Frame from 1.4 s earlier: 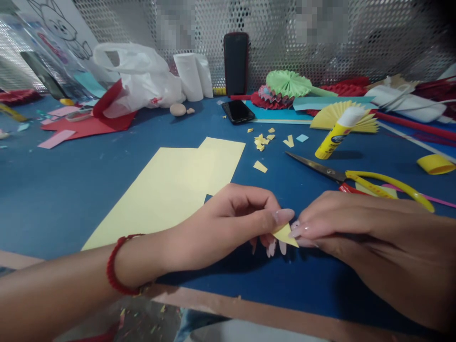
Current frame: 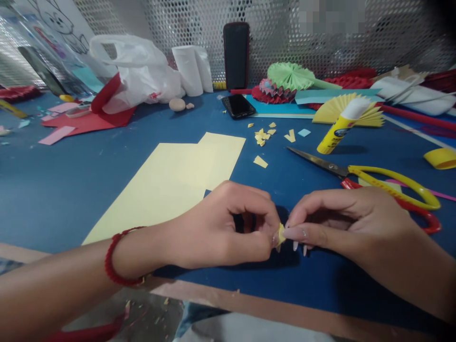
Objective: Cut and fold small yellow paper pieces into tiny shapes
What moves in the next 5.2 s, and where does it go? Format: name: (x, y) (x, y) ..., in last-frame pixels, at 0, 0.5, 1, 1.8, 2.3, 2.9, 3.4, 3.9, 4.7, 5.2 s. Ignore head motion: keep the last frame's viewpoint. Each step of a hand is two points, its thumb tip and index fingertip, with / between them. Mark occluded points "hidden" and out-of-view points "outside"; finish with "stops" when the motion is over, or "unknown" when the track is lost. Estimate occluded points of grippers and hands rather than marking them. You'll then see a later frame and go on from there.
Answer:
small folded yellow paper piece: (281, 234) (281, 235) (281, 239) (279, 240) (282, 238) (290, 252) (298, 266) (295, 254) (295, 261) (295, 235)
left hand: (272, 243)/(273, 256) (273, 244)/(270, 257) (272, 248)/(267, 259) (285, 256)/(268, 267) (296, 270)/(279, 268) (312, 297)/(304, 287) (308, 296)/(294, 286) (294, 288)/(294, 271) (302, 295)/(299, 274) (319, 269)/(291, 251)
right hand: (275, 237)/(289, 234) (275, 238)/(291, 237) (271, 236)/(288, 237) (275, 246)/(289, 249) (273, 238)/(288, 244) (279, 233)/(301, 258) (280, 244)/(307, 277) (281, 228)/(308, 260) (288, 244)/(309, 274) (296, 221)/(313, 255)

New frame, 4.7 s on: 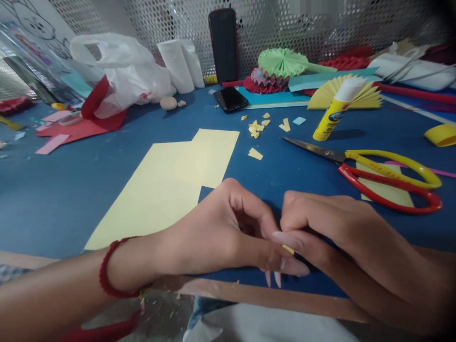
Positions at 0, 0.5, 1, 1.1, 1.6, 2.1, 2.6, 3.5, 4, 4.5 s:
small folded yellow paper piece: (288, 250) (286, 224) (287, 211) (294, 206) (302, 240) (288, 239) (287, 245) (288, 231) (285, 221) (271, 238)
left hand: (296, 282)/(290, 262) (311, 255)/(283, 240) (316, 248)/(295, 241) (328, 236)/(301, 244) (320, 230)/(292, 263) (319, 212)/(257, 253) (317, 249)/(260, 260) (311, 238)/(265, 256) (286, 214)/(267, 251) (314, 292)/(257, 268)
right hand: (279, 233)/(303, 261) (287, 210)/(306, 243) (289, 205)/(294, 232) (290, 208)/(301, 238) (290, 229)/(303, 261) (314, 228)/(316, 223) (285, 245)/(300, 267) (288, 230)/(285, 247) (286, 221)/(285, 250) (280, 233)/(288, 263)

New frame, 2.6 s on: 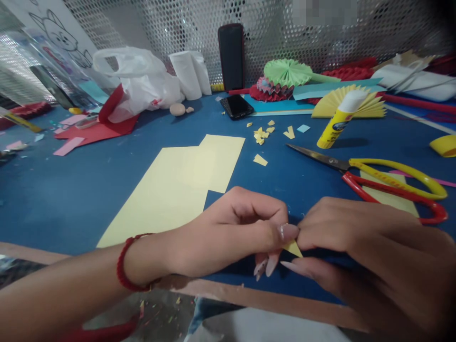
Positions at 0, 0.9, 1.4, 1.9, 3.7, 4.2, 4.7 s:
small folded yellow paper piece: (294, 249) (294, 236) (292, 226) (277, 243) hidden hidden hidden
left hand: (322, 254)/(268, 262) (317, 243)/(273, 259) (292, 219)/(274, 254) (319, 296)/(264, 271) (290, 303)/(253, 321) (301, 283)/(280, 319) (299, 282)/(273, 308)
right hand: (292, 249)/(306, 271) (294, 235)/(291, 251) (292, 227)/(292, 254) (286, 238)/(294, 268) unknown

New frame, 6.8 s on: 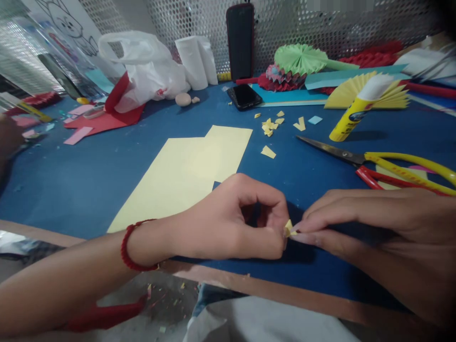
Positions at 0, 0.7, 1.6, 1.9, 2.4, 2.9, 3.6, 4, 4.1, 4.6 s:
small folded yellow paper piece: (289, 229) (291, 226) (290, 224) (291, 231) (305, 231) (310, 239) (302, 236) (298, 227) (297, 225) (296, 220)
left hand: (286, 246)/(276, 248) (279, 238)/(282, 245) (300, 243)/(284, 247) (306, 259)/(285, 259) (313, 244)/(303, 248) (301, 245)/(298, 252) (319, 265)/(311, 254) (324, 251)/(295, 252) (324, 244)/(294, 247) (333, 258)/(294, 240)
right hand: (297, 224)/(301, 241) (293, 220)/(300, 232) (302, 219)/(293, 219) (301, 234)/(301, 249) (304, 218)/(334, 250) (312, 222)/(331, 256) (304, 226)/(318, 251) (295, 235)/(305, 245) (293, 221)/(303, 236) (328, 179)/(330, 190)

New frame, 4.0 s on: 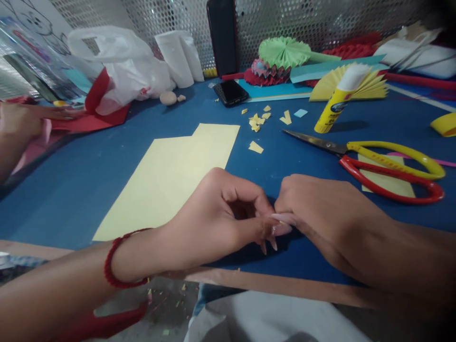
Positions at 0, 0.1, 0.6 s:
left hand: (305, 241)/(278, 244) (305, 234)/(277, 239) (311, 246)/(277, 232)
right hand: (282, 228)/(290, 236) (280, 214)/(288, 228) (308, 171)/(312, 181)

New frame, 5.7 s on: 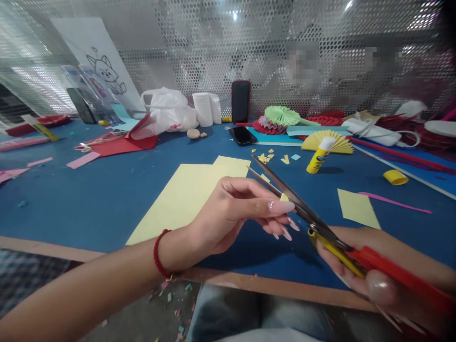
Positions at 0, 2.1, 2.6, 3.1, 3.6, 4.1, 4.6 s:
small folded yellow paper piece: (284, 199) (281, 203) (277, 190) (276, 191) (278, 203) (279, 215) (277, 217)
scissors with red and yellow handles: (329, 237) hidden hidden hidden (336, 189) stops
left hand: (296, 206)/(284, 210) (291, 213)/(288, 219) (284, 196)/(277, 199) (281, 196)/(271, 200) (272, 215)/(271, 221) (279, 219)/(272, 229) (273, 225)/(273, 232)

